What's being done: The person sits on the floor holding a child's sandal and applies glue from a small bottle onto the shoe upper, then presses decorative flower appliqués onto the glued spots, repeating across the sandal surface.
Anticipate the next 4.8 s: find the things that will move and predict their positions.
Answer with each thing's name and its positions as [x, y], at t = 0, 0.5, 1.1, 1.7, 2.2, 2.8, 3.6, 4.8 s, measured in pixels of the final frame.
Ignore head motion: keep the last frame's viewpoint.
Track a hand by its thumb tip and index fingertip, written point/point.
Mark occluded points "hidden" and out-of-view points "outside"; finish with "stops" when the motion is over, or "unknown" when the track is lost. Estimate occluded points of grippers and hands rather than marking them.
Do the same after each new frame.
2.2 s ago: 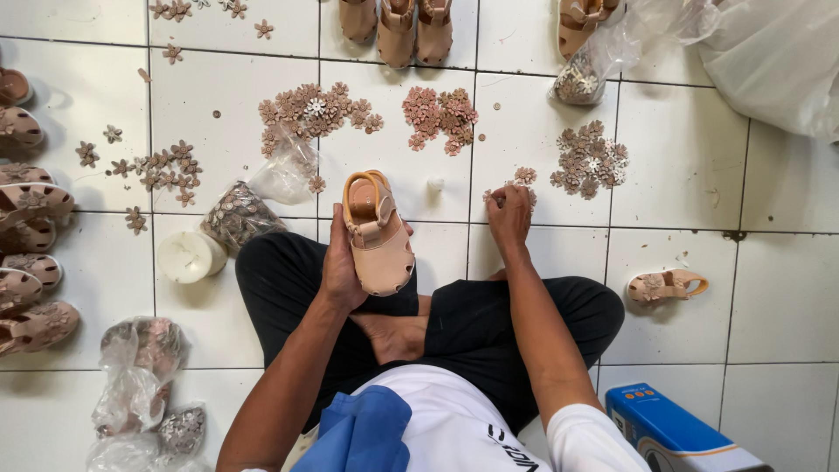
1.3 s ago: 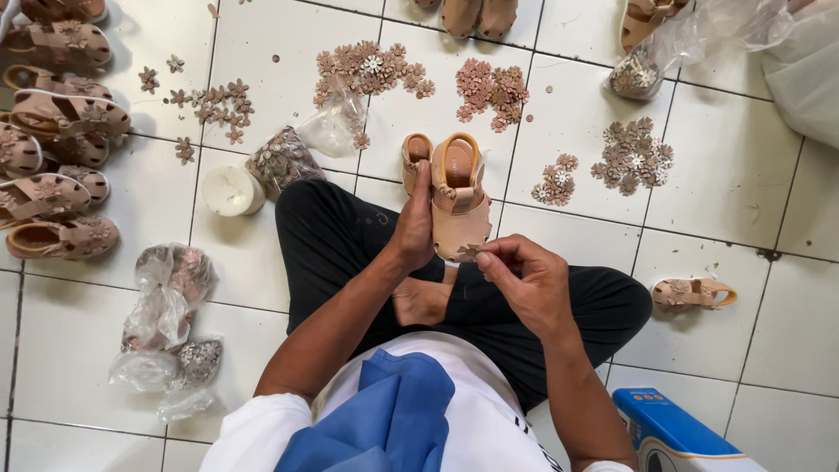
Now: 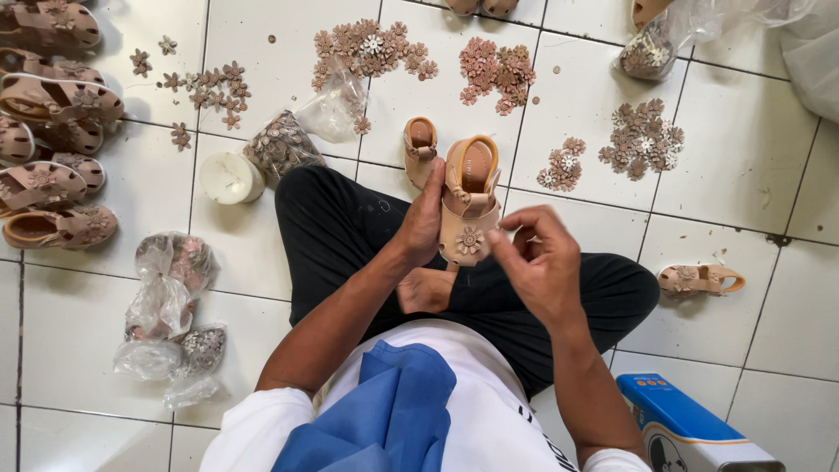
beige child's sandal: [469, 202] [479, 224] [483, 234] [483, 235] [481, 233] [452, 191] [390, 196] [451, 208]
small white glue bottle: [482, 143] [482, 143] [482, 143] [482, 143] [482, 143] [482, 143] [483, 139] [567, 223]
large tan flower appliqué: [469, 240] [468, 265] [469, 272] [467, 272] [470, 269] [455, 221] [385, 230] [432, 239]
left hand: [437, 162]/[489, 181] [467, 176]/[495, 187] [475, 183]/[504, 185] [474, 182]/[505, 189] [469, 184]/[499, 196] [417, 158]/[465, 170] [354, 165]/[406, 173] [424, 181]/[468, 190]
right hand: [489, 236]/[497, 226] [466, 271]/[471, 267] [478, 279]/[477, 275] [473, 273]/[471, 274] [470, 269]/[476, 273] [461, 254]/[472, 211] [469, 140]/[491, 119] [566, 228]/[570, 211]

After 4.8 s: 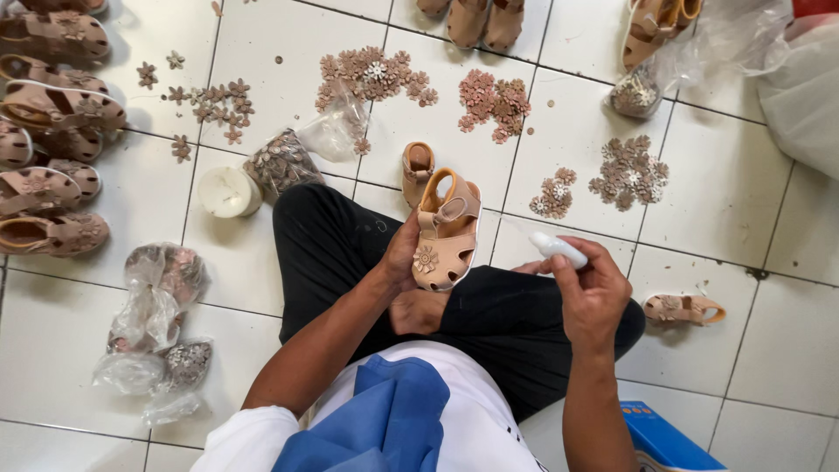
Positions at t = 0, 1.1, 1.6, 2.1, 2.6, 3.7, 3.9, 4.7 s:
beige child's sandal: [446, 231] [462, 244] [463, 244] [465, 246] [474, 254] [469, 255] stops
small white glue bottle: [558, 250] [534, 261] [534, 263] [540, 270] [548, 290] [546, 278] stops
large tan flower appliqué: [426, 260] [440, 270] [442, 270] [443, 272] [450, 281] [442, 280] stops
left hand: [420, 203]/[462, 213] [434, 214]/[471, 220] [438, 215]/[471, 221] [448, 218]/[483, 223] [449, 226]/[477, 229] stops
right hand: [557, 256]/[562, 239] [534, 263]/[549, 249] [536, 264]/[549, 250] [542, 270]/[556, 259] [553, 290]/[569, 280] [544, 281]/[559, 269] stops

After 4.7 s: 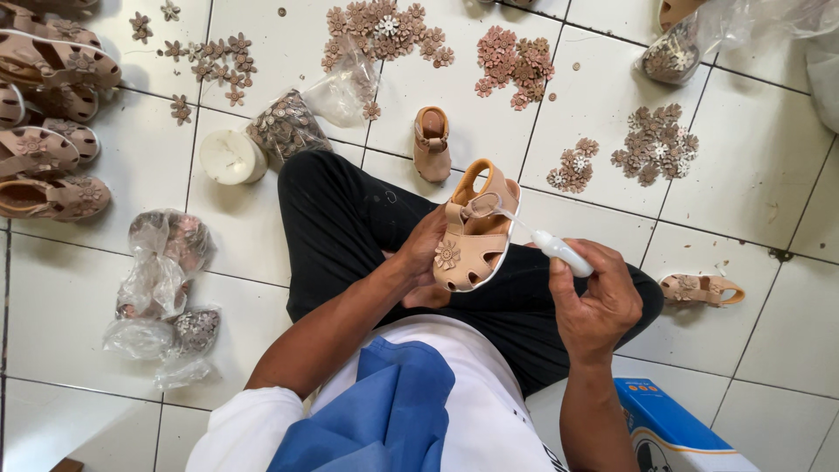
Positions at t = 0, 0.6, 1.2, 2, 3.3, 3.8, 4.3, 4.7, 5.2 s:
beige child's sandal: [476, 228] [413, 222] [407, 217] [437, 214] [470, 235] [470, 239] [469, 241] [466, 248] [462, 260]
small white glue bottle: [561, 253] [512, 185] [507, 140] stops
large tan flower appliqué: [447, 254] [386, 248] [380, 243] [410, 241] [443, 261] [445, 266] [445, 267] [436, 265] [437, 267]
small tan flower appliqué: hidden hidden hidden [576, 178] [483, 221] [486, 221] [485, 225] [485, 235] [501, 256]
left hand: [462, 201]/[490, 205] [397, 201]/[426, 206] [391, 197]/[419, 204] [420, 192]/[446, 195] [451, 200]/[479, 204] [451, 200]/[476, 203] [450, 196]/[479, 206] [463, 201]/[493, 218] [484, 206]/[493, 232]
right hand: [558, 258]/[573, 245] [500, 190]/[511, 180] [520, 150]/[535, 135] [574, 170]/[581, 165] [503, 228]/[504, 225] [501, 225]/[504, 225] [500, 224]/[502, 226] [531, 232]/[536, 211] [504, 271]/[491, 233]

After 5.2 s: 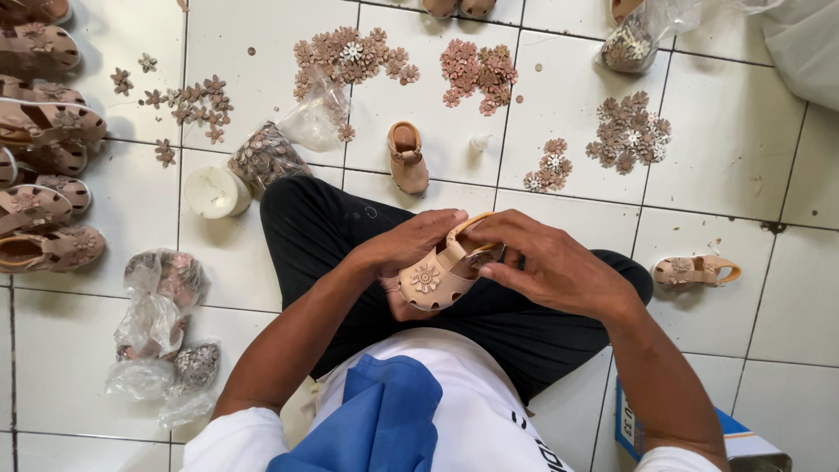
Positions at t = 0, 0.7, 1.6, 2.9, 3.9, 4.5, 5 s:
beige child's sandal: [446, 266] [445, 258] [450, 253] [442, 219] [437, 221] [424, 249] [415, 208]
large tan flower appliqué: [425, 277] [427, 268] [431, 266] [429, 245] [421, 249] [406, 274] [414, 238]
small tan flower appliqué: [481, 257] [480, 254] hidden hidden [464, 202] [447, 192] [436, 185]
left hand: [462, 211]/[477, 236] [471, 210]/[471, 236] [471, 196]/[493, 237] [438, 162]/[477, 197] [421, 171]/[470, 199] [424, 196]/[460, 230] [382, 169]/[433, 182]
right hand: [485, 272]/[469, 236] [487, 266]/[479, 244] [492, 266]/[483, 246] [488, 215]/[489, 187] [479, 212]/[480, 172] [457, 260]/[451, 236] [489, 187]/[508, 165]

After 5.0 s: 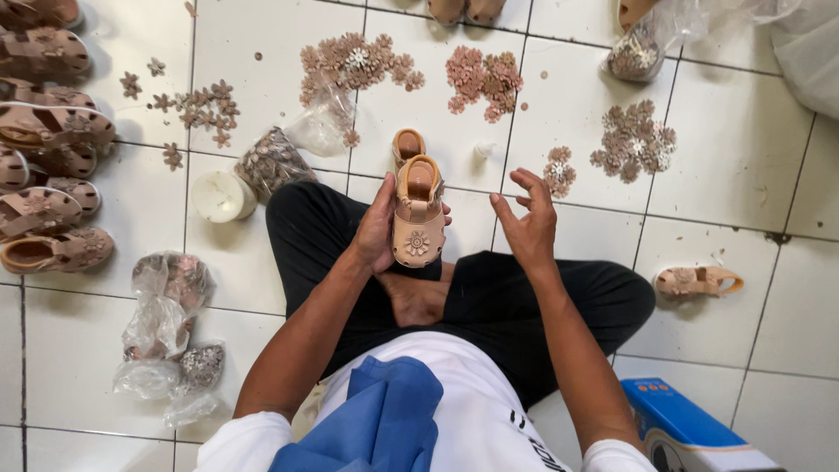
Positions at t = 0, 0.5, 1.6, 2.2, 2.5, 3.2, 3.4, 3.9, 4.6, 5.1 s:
beige child's sandal: [418, 214] [419, 185] [434, 183] [422, 173] [423, 173] [424, 175] [426, 175] [429, 176] [435, 177] [436, 179]
small white glue bottle: [481, 153] [487, 156] [494, 245] [546, 260] [533, 256] [522, 252] [523, 252] [524, 254] [531, 259] [531, 258]
large tan flower appliqué: [417, 244] [419, 219] [468, 210] [468, 188] [472, 189] [472, 190] [474, 190] [476, 192] [482, 194] [483, 196]
small tan flower appliqué: [439, 191] [439, 157] [445, 143] [430, 128] [433, 128] [433, 131] [436, 131] [438, 132] [443, 133] [446, 136]
left hand: [386, 175]/[437, 189] [384, 146]/[438, 157] [407, 208]/[420, 163] [414, 205]/[410, 158] [416, 206]/[413, 159] [418, 208]/[415, 163] [419, 207]/[415, 162] [421, 206]/[419, 162] [426, 208]/[423, 163] [426, 209]/[425, 166]
right hand: [493, 194]/[512, 172] [475, 154]/[494, 138] [504, 248]/[494, 231] [551, 262]/[564, 243] [539, 254]/[552, 240] [530, 251]/[541, 237] [530, 252]/[542, 238] [534, 251]/[544, 240] [540, 258]/[550, 245] [538, 258]/[550, 244]

